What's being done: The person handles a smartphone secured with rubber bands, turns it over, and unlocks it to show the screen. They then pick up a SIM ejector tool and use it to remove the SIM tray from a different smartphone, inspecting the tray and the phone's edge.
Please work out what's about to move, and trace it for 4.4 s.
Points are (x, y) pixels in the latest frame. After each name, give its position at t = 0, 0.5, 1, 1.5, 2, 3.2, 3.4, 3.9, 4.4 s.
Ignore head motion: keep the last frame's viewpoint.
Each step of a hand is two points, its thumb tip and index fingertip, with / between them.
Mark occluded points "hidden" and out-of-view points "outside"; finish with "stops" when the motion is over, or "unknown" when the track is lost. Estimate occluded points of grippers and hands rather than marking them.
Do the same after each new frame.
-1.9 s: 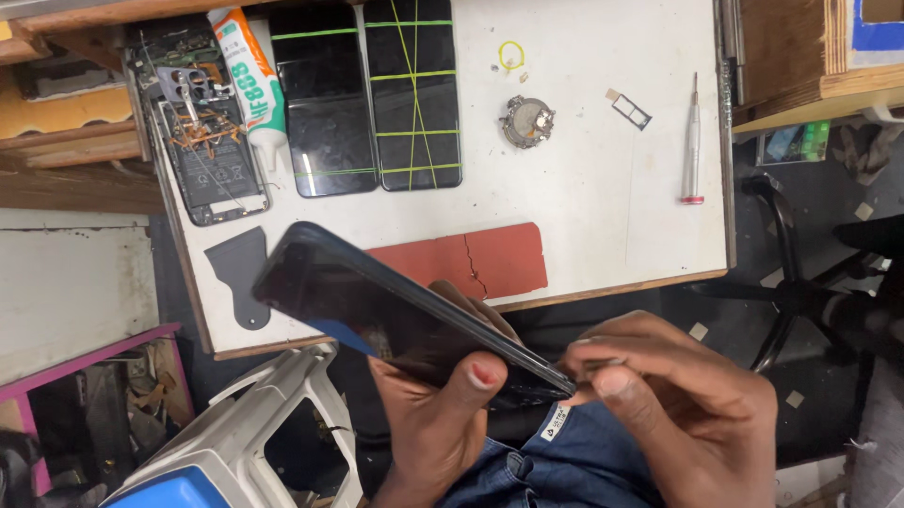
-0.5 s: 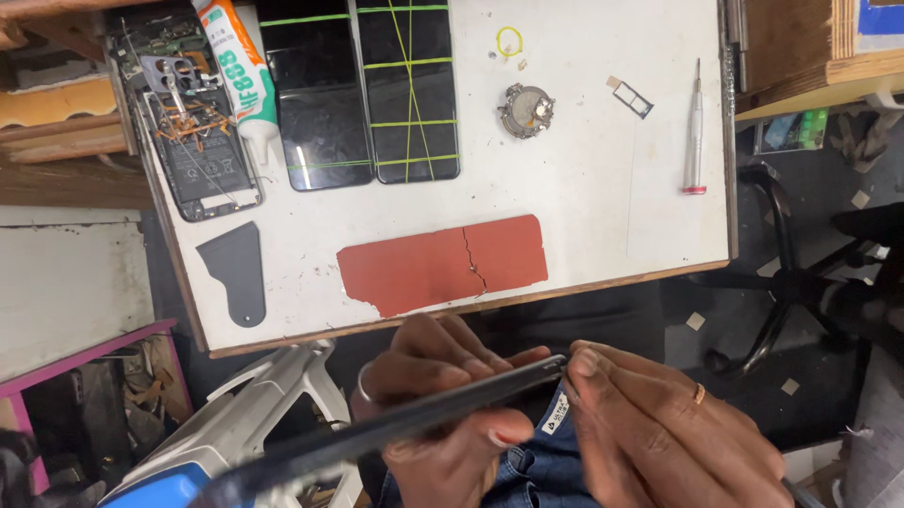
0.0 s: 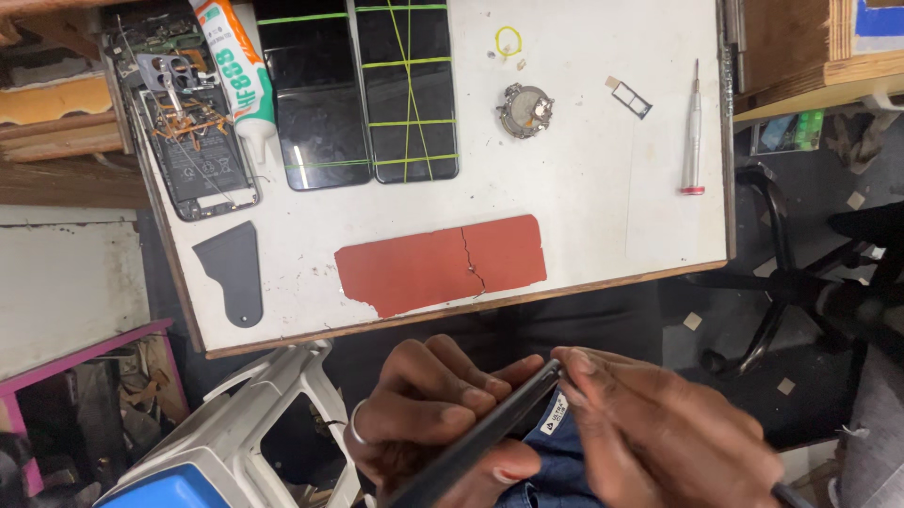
black smartphone with cracked screen: (473, 444) (362, 412) (335, 391) (404, 342) (474, 375) (576, 438) stops
thin metal pry blade: hidden (584, 372) (577, 389) (605, 353) (647, 322) hidden hidden (627, 433) (623, 419)
left hand: (524, 447)/(465, 414) (464, 413)/(450, 381) (420, 413)/(409, 371) (434, 356)/(456, 321) (383, 479)/(464, 351) (501, 434)/(595, 441) (497, 438)/(594, 441) (486, 431)/(600, 433) (493, 426)/(609, 425)
right hand: (573, 380)/(574, 358) (577, 371)/(591, 342) (570, 395)/(583, 362) (591, 355)/(593, 345) (640, 325)/(653, 317) (623, 446)/(602, 394) (626, 437)/(612, 403) (625, 428)/(608, 400) (621, 419)/(607, 401)

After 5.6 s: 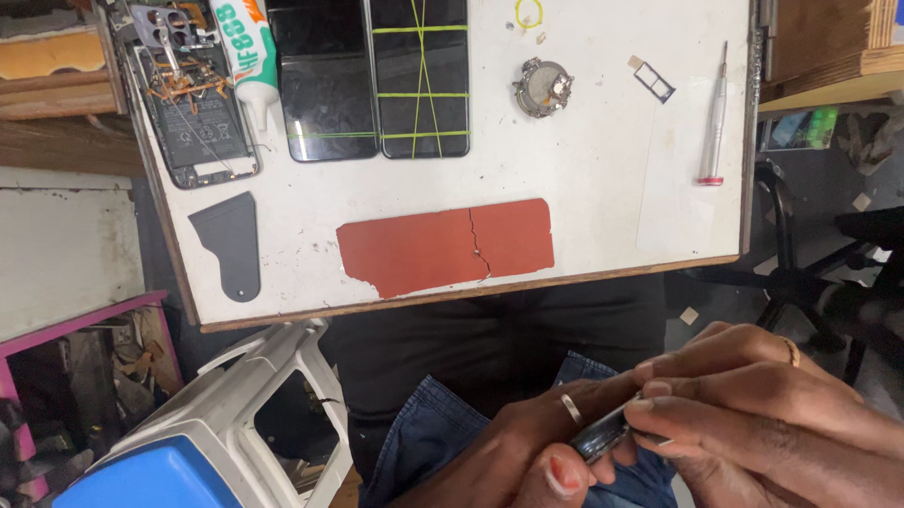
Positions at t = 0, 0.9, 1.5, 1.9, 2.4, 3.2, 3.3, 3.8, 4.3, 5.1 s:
black smartphone with cracked screen: (605, 435) (595, 431) (580, 447) (583, 445) (597, 448) (591, 447) (587, 450) (590, 449) (593, 442) (600, 431)
thin metal pry blade: (658, 440) (638, 433) hidden hidden hidden hidden hidden (642, 455) (641, 448) (612, 428)
left hand: (545, 442)/(640, 375) (541, 429)/(635, 449) (496, 432)/(627, 434) (502, 442)/(619, 433) (547, 435)/(625, 399) (531, 445)/(633, 391) (515, 448)/(616, 387) (504, 449)/(618, 395) (501, 429)/(627, 412) (534, 406)/(616, 456)
right hand: (649, 426)/(642, 405) (631, 427)/(638, 398) (627, 432)/(613, 394) (627, 439)/(608, 406) (638, 432)/(630, 416) (630, 465)/(628, 450) (650, 464)/(643, 432) (660, 468)/(634, 415) (652, 459)/(640, 413) (637, 426)/(626, 390)

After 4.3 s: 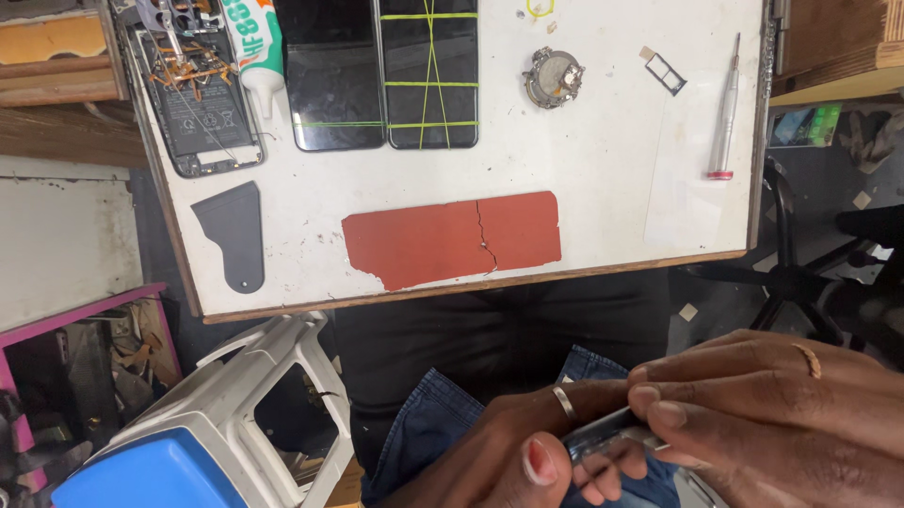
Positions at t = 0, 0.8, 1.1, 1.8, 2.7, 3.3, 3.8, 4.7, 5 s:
black smartphone with cracked screen: (602, 436) (609, 425) (593, 423) (594, 431) (592, 432) (612, 457) (616, 477) (591, 431) (578, 420)
thin metal pry blade: (650, 442) (621, 422) (610, 414) (608, 418) (615, 432) hidden hidden hidden hidden
left hand: (514, 423)/(633, 406) (545, 400)/(622, 450) (538, 443)/(551, 375) (607, 482)/(540, 415) (604, 487)/(560, 428) (627, 471)/(624, 399) (612, 461)/(627, 402) (563, 444)/(596, 456) (556, 465)/(573, 393)
right hand: (661, 453)/(650, 407) (646, 419)/(636, 383) (618, 413)/(626, 397) (622, 429)/(625, 397) (626, 427)/(633, 396) (654, 440)/(645, 412) (655, 463)/(646, 428) (613, 437)/(619, 409) (592, 427)/(606, 403)

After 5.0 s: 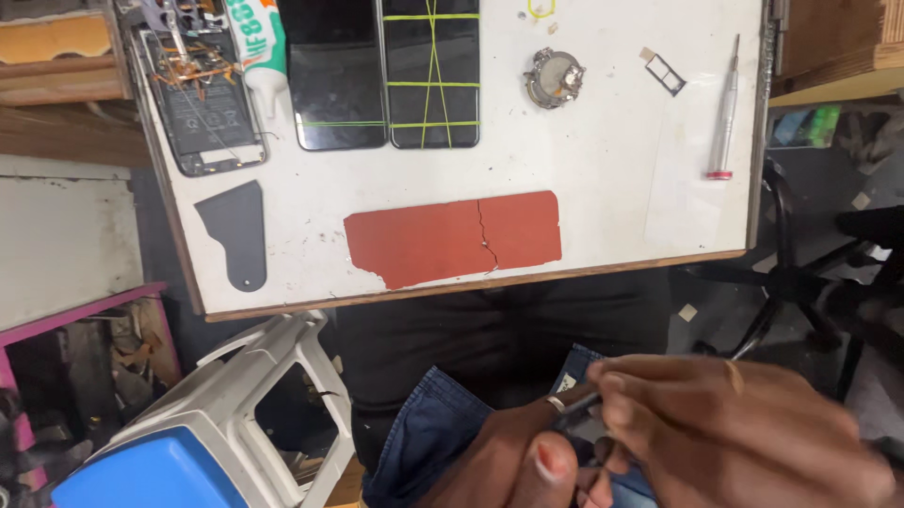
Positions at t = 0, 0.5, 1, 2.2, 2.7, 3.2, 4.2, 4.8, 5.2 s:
black smartphone with cracked screen: (582, 416) (604, 429) (596, 417) (599, 437) (594, 463) (607, 460) (591, 436) (613, 448) (582, 427)
left hand: (559, 460)/(576, 389) (548, 437)/(632, 452) (547, 397)/(614, 468) outside/(578, 422) (542, 439)/(619, 423) (609, 460)/(617, 407) (529, 417)/(608, 459) (586, 458)/(588, 370) (585, 494)/(533, 380)
right hand: (596, 423)/(610, 399) (640, 421)/(653, 406) (616, 410)/(636, 400) (599, 436)/(614, 419) (631, 444)/(640, 419) (631, 443)/(637, 429) (629, 446)/(635, 412) (636, 460)/(632, 418) (622, 414)/(636, 401)

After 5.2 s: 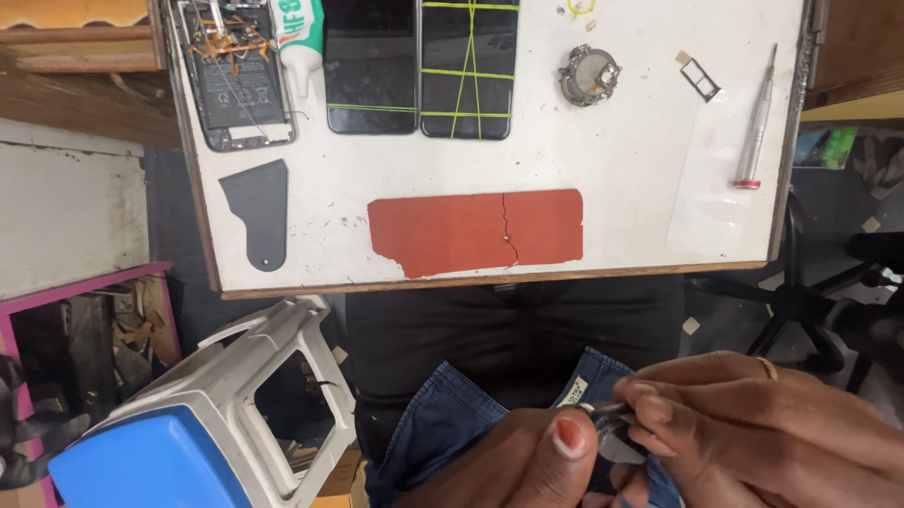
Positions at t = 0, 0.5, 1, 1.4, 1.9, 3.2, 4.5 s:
black smartphone with cracked screen: (610, 430) (605, 458) (607, 480) (607, 471) (604, 452) (610, 445) (591, 446)
left hand: (606, 497)/(566, 379) (525, 419)/(620, 485) (524, 452)/(629, 477) (545, 440)/(658, 426) (507, 432)/(639, 423) (515, 418)/(627, 474) (538, 428)/(576, 406)
right hand: (645, 420)/(659, 408) (678, 452)/(655, 407) (714, 464)/(680, 427) (711, 438)/(695, 409) (699, 430)/(683, 404) (669, 404)/(661, 376) (646, 474)/(631, 398)

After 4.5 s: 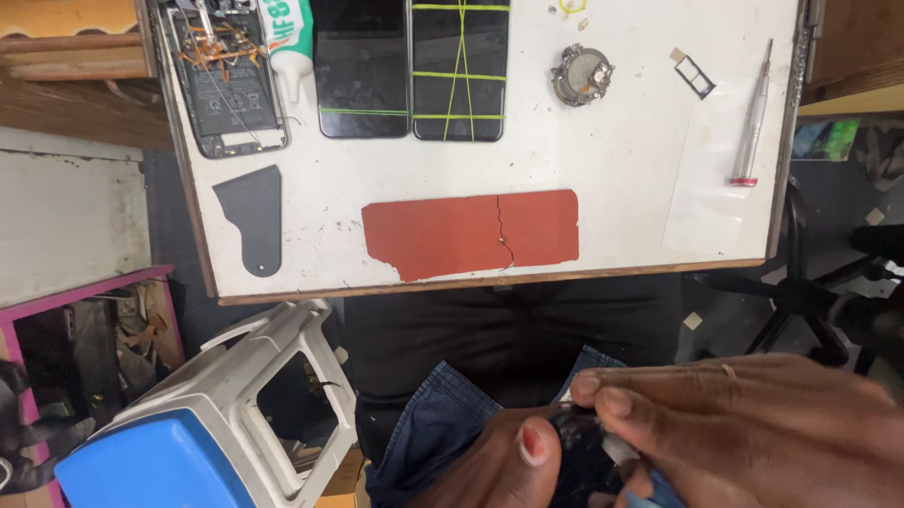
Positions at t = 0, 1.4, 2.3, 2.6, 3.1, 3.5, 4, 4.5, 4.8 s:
black smartphone with cracked screen: (586, 449) (594, 453) (589, 417) (598, 440) (531, 446) (528, 329) (482, 258) (470, 260) (473, 257)
thin metal pry blade: (619, 449) (629, 453) hidden hidden (616, 381) (635, 373) (658, 363) (681, 352) (685, 361)
left hand: (530, 433)/(572, 408) (570, 496)/(584, 408) (545, 403)/(614, 449) (582, 474)/(566, 393) (523, 342)/(570, 405) (348, 281)/(483, 288) (477, 259)/(493, 275) (540, 279)/(515, 253) (533, 270)/(517, 257)
right hand: (644, 476)/(627, 400) (641, 456)/(606, 395) (622, 437)/(580, 376) (613, 394)/(596, 382) (608, 392)/(613, 350) (687, 295)/(711, 294) (597, 358)/(625, 366) (681, 352)/(697, 324) (682, 362)/(694, 339)

